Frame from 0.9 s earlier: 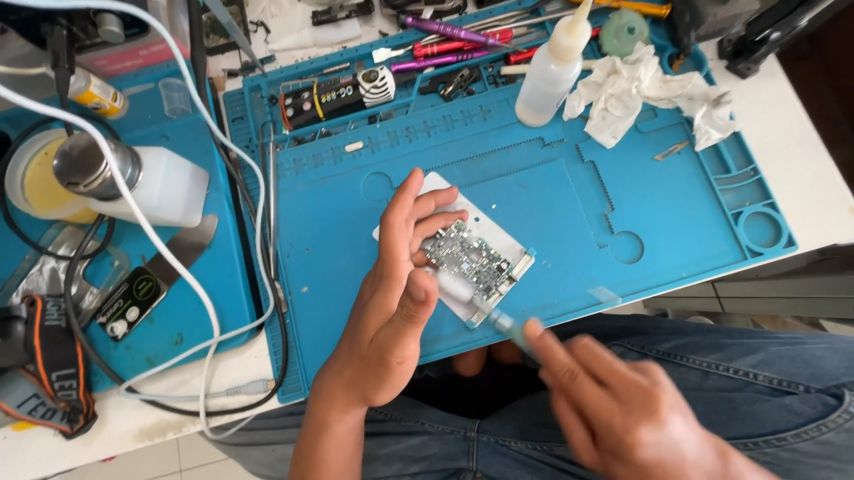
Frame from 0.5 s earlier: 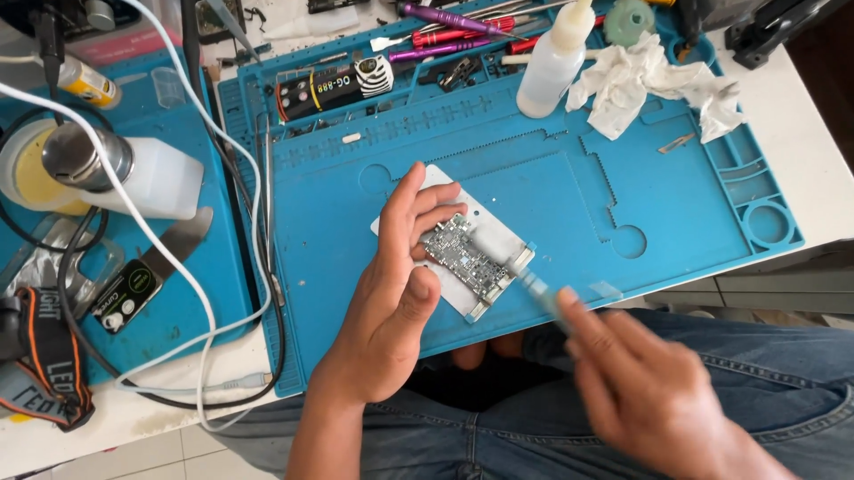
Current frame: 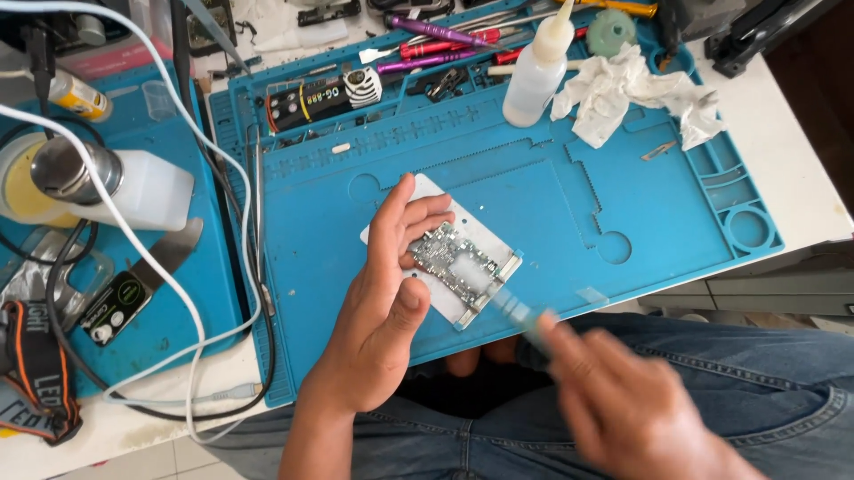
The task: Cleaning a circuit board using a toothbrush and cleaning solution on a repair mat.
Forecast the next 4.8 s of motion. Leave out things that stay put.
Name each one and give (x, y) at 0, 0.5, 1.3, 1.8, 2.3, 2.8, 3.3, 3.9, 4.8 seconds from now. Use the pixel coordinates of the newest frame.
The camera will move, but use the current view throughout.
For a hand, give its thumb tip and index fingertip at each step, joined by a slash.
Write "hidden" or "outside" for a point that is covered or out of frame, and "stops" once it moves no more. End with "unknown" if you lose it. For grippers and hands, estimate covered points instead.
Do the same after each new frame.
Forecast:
teal and white toothbrush: (518, 311) (492, 334) (519, 286) (499, 300) (486, 314) (502, 296) (514, 290) (485, 313) (505, 320)
left hand: (413, 289)/(408, 178) (415, 288)/(412, 182) (401, 291)/(410, 182) (394, 297)/(414, 185) (392, 300)/(412, 183) (389, 300)/(407, 180) (388, 302)/(402, 183) stops
right hand: (564, 374)/(552, 318) (545, 390)/(523, 336) (560, 338)/(545, 290) (543, 355)/(524, 302) (538, 363)/(511, 314) (550, 349)/(530, 299) (557, 338)/(539, 288) (532, 364)/(511, 313) (558, 372)/(535, 319)

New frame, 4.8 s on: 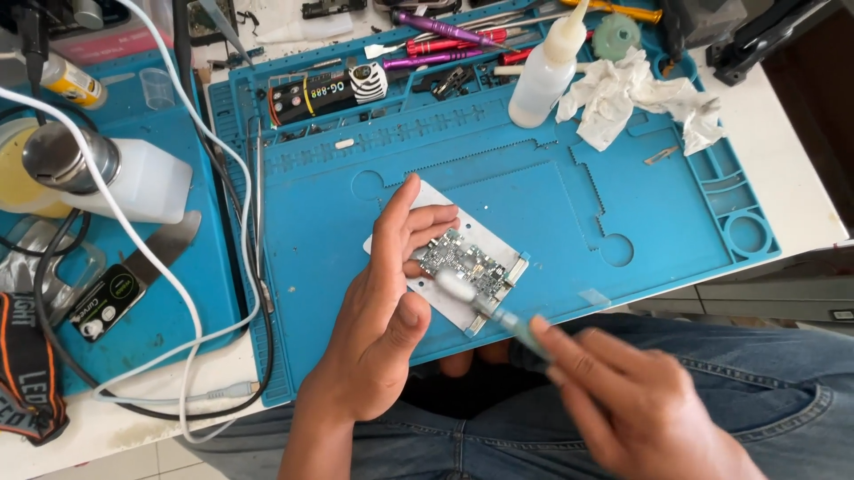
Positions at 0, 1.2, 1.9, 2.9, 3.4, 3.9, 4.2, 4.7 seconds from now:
teal and white toothbrush: (507, 320) (545, 304) (511, 326) (518, 284) (512, 294) (502, 298) (496, 306) (536, 291)
left hand: (409, 304)/(415, 177) (426, 306)/(434, 191) (431, 305)/(444, 192) (419, 306)/(436, 193) (415, 306)/(432, 190) stops
right hand: (559, 373)/(538, 320) (594, 358)/(577, 308) (566, 387)/(546, 329) (556, 332)/(541, 286) (553, 346)/(538, 294) (544, 351)/(526, 300) (546, 358)/(525, 305) (576, 347)/(565, 296)

